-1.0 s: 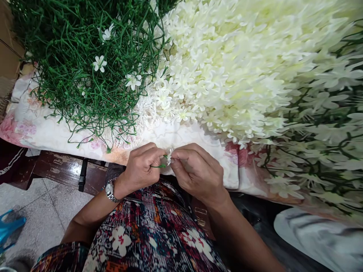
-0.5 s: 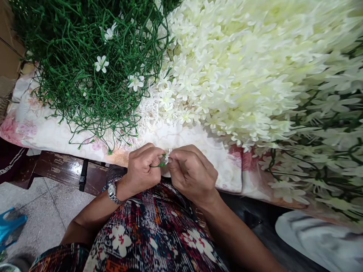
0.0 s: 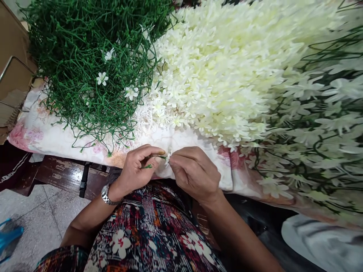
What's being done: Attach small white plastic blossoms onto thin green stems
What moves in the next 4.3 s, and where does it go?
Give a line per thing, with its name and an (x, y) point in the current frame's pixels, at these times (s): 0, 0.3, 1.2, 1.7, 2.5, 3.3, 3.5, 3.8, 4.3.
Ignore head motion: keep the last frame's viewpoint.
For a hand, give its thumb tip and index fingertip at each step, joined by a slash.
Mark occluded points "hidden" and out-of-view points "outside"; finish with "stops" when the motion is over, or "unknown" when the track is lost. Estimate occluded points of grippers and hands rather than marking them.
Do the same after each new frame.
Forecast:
thin green plastic stem: (156, 160) (157, 161) (162, 162) (161, 161) (146, 152) (156, 154) (156, 153) (162, 149) (157, 156)
small white plastic blossom: (168, 157) (171, 161) (171, 158) (169, 158) (163, 151) (169, 154) (168, 153) (178, 154) (163, 166)
left hand: (161, 159)/(167, 158) (164, 160)/(168, 164) (164, 160)/(170, 161) (164, 158)/(168, 162) (160, 152)/(155, 159) (164, 157)/(163, 165) (166, 156)/(163, 165) (158, 152)/(164, 148) (149, 151)/(161, 150)
right hand: (171, 161)/(168, 162) (173, 165)/(172, 165) (173, 161)/(172, 160) (171, 160)/(169, 159) (186, 159)/(185, 155) (177, 156)/(173, 159) (176, 156)/(172, 159) (184, 155)/(180, 158) (174, 167)/(169, 167)

